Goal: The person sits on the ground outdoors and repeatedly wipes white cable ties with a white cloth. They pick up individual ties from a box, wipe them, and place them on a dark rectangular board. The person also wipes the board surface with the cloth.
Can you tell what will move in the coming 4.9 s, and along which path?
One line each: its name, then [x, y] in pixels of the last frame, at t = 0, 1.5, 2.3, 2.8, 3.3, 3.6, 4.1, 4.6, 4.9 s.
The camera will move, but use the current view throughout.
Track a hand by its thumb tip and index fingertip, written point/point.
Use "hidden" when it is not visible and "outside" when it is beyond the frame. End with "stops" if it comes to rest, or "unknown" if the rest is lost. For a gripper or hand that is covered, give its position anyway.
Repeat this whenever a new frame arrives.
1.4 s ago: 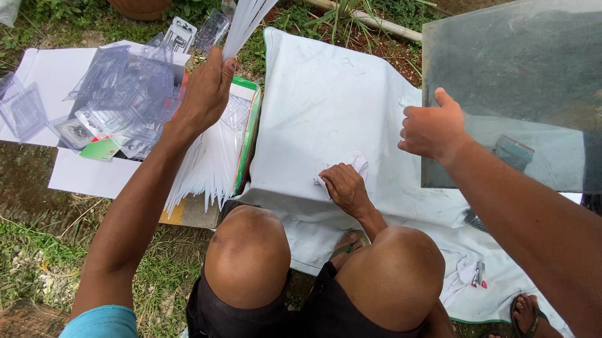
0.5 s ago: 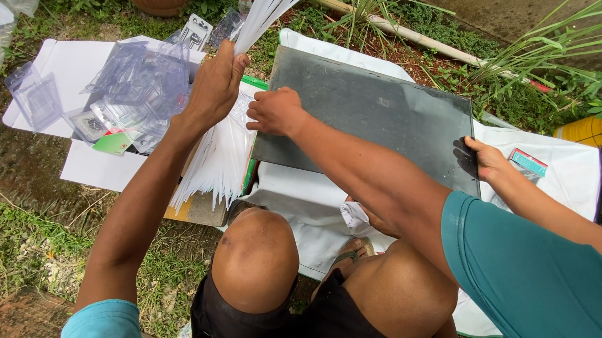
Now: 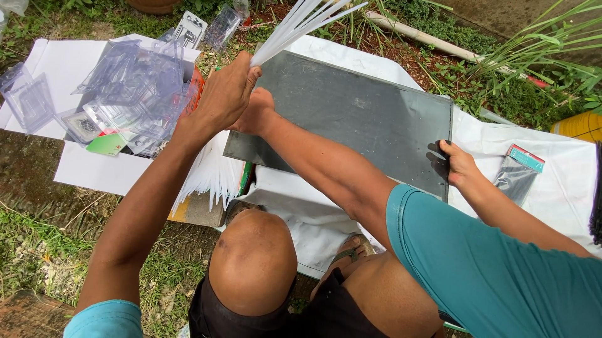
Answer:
bundle of white cable ties: [292, 30] [352, 71] [350, 83] [353, 88] stops
left hand: [257, 69]/[245, 79] [321, 71]/[313, 72] [328, 77]/[324, 72] [319, 79]/[327, 77] [320, 84]/[315, 70] [251, 102]/[247, 97] [229, 150]/[224, 143] [224, 145]/[216, 140] [219, 154]/[220, 155]
right hand: [219, 122]/[236, 110] [397, 162]/[397, 164] [337, 158]/[343, 158] [340, 155]/[345, 158] [341, 157]/[345, 158] [341, 161]/[345, 160] [340, 161]/[345, 163] [339, 160]/[343, 157] [338, 160]/[343, 158]

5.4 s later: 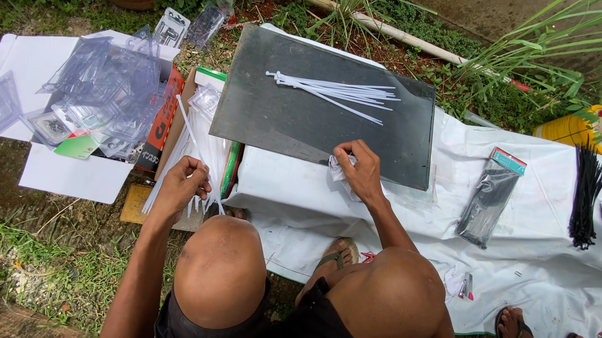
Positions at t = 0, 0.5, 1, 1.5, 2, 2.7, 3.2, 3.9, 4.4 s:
white cloth: [340, 172] [332, 167] [351, 160] [339, 146] [328, 141] [358, 157] [327, 130] [381, 148] [337, 123]
white cable tie: [197, 150] [323, 157] [338, 156] [375, 156] [358, 147] [334, 132] [344, 130] [317, 124] [366, 120]
left hand: [206, 168]/[206, 171] [323, 179]/[320, 179] [306, 127]/[306, 127] [324, 138]/[321, 140] [327, 133]/[323, 136] [289, 104]/[288, 116] [329, 121]/[327, 125] [264, 103]/[262, 116] [313, 123]/[306, 124]
right hand: [336, 148]/[337, 152] [324, 124]/[317, 127] [334, 132]/[336, 131] [340, 115]/[353, 114] [327, 121]/[340, 127] [354, 142]/[354, 136] [326, 136]/[331, 114] [381, 143]/[385, 137] [340, 126]/[341, 104]

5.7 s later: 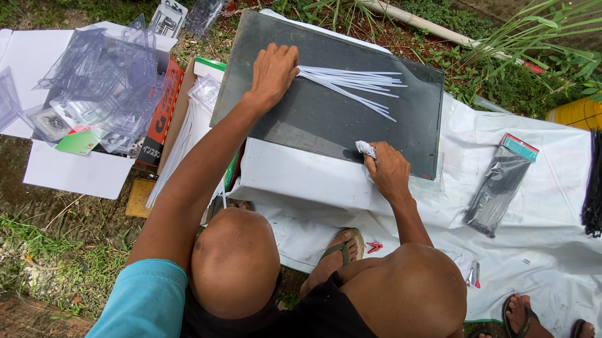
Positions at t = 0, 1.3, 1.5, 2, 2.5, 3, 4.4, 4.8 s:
white cloth: [366, 152] [362, 148] [370, 143] [360, 154] [361, 151] [364, 150] [369, 121] [367, 130]
white cable tie: hidden hidden hidden hidden [202, 156] [231, 166] [365, 121] [374, 139]
left hand: [296, 68]/[293, 64] [273, 70]/[274, 50] [206, 126]/[200, 122] [211, 143]/[204, 140] [201, 148]/[201, 150] [232, 158]/[228, 161] [336, 158]/[334, 161] [333, 125]/[333, 124]
right hand: [368, 157]/[371, 150] [364, 151]/[369, 150] [368, 142]/[374, 141] [328, 164]/[329, 147] [331, 163]/[330, 148] [335, 160]/[334, 146] [366, 101]/[370, 101] [367, 119]/[367, 118]

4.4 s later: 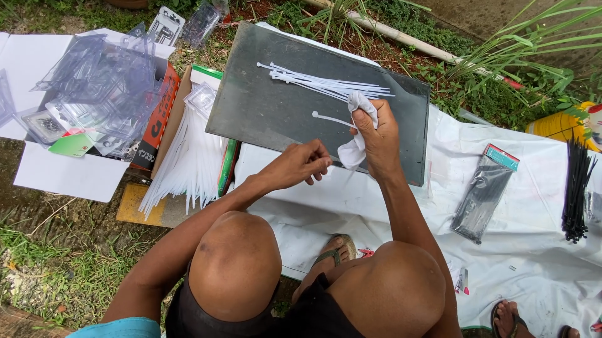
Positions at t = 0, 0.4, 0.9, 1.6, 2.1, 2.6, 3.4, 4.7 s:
white cloth: [358, 127] [357, 135] [337, 144] [421, 124] [333, 141] [441, 139] [341, 139] [405, 161]
white cable tie: [356, 127] [363, 143] [355, 143] [353, 155] [354, 146] [320, 91] [358, 136] [331, 108]
left hand: [328, 162]/[326, 164] [325, 130]/[325, 130] [324, 135]/[325, 133] [309, 126]/[309, 123] [323, 131]/[321, 136] [252, 93]/[247, 96] [336, 127]/[332, 128] [271, 87]/[273, 83]
right hand: [356, 107]/[360, 108] [357, 125]/[357, 124] [331, 140]/[334, 133] [430, 114]/[428, 113] [333, 141]/[334, 137] [455, 123]/[452, 120] [340, 134]/[342, 129] [410, 146]/[414, 147]

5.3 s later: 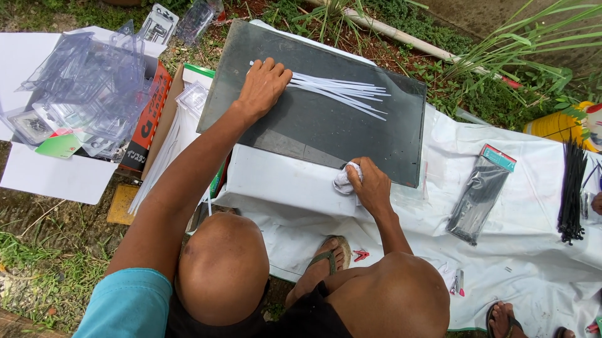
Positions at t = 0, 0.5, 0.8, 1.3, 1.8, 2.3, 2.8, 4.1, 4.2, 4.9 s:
white cloth: [346, 179] [348, 178] [346, 178] [347, 176] [346, 177] [346, 176] [345, 177] [350, 176] [348, 170] [322, 137]
white cable tie: hidden hidden hidden hidden hidden hidden hidden [192, 174] [213, 182] [329, 127]
left hand: [278, 74]/[280, 79] [285, 72]/[289, 69] [285, 78]/[286, 68] [274, 57]/[260, 33] [262, 58]/[256, 38] [273, 64]/[277, 47] [187, 141]/[183, 139] [189, 154]/[192, 159] [206, 155]/[207, 162] [319, 179]/[317, 184]
right hand: [351, 168]/[352, 168] [352, 166]/[354, 167] [350, 163]/[354, 164] [352, 163]/[354, 164] [351, 164]/[352, 166] [350, 163]/[352, 165] [349, 160]/[353, 165] [356, 153]/[353, 157] [361, 143]/[352, 146] [326, 120]/[324, 118]

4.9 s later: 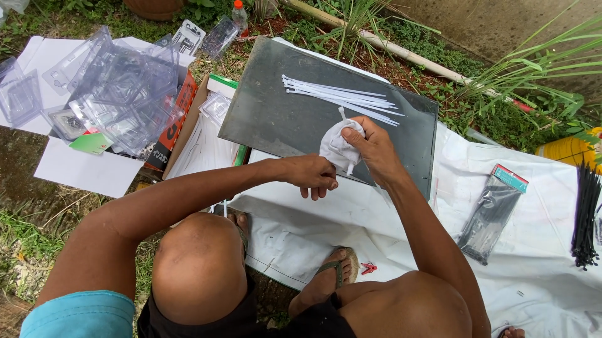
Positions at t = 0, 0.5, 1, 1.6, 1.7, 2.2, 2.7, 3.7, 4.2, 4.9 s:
white cloth: [340, 145] [349, 156] [385, 160] [357, 154] [357, 154] [410, 154] [345, 151] [388, 142] [433, 119] [377, 148]
white cable tie: [346, 136] [358, 145] [351, 130] [377, 155] [386, 165] [360, 121] [334, 112] [354, 127] [373, 143] [356, 129]
left hand: [333, 185]/[331, 190] [341, 131]/[341, 131] [309, 108]/[297, 119] [346, 132]/[343, 148] [346, 138]/[343, 150] [308, 103]/[302, 110] [339, 137]/[333, 139] [320, 110]/[315, 118] [333, 119]/[330, 121] [325, 109]/[321, 110]
right hand: [344, 129]/[342, 127] [343, 140]/[346, 137] [388, 148]/[390, 147] [351, 143]/[352, 137] [350, 146]/[353, 141] [417, 144]/[420, 144] [348, 138]/[348, 133] [384, 139]/[386, 136] [440, 105]/[444, 91] [365, 137]/[367, 136]

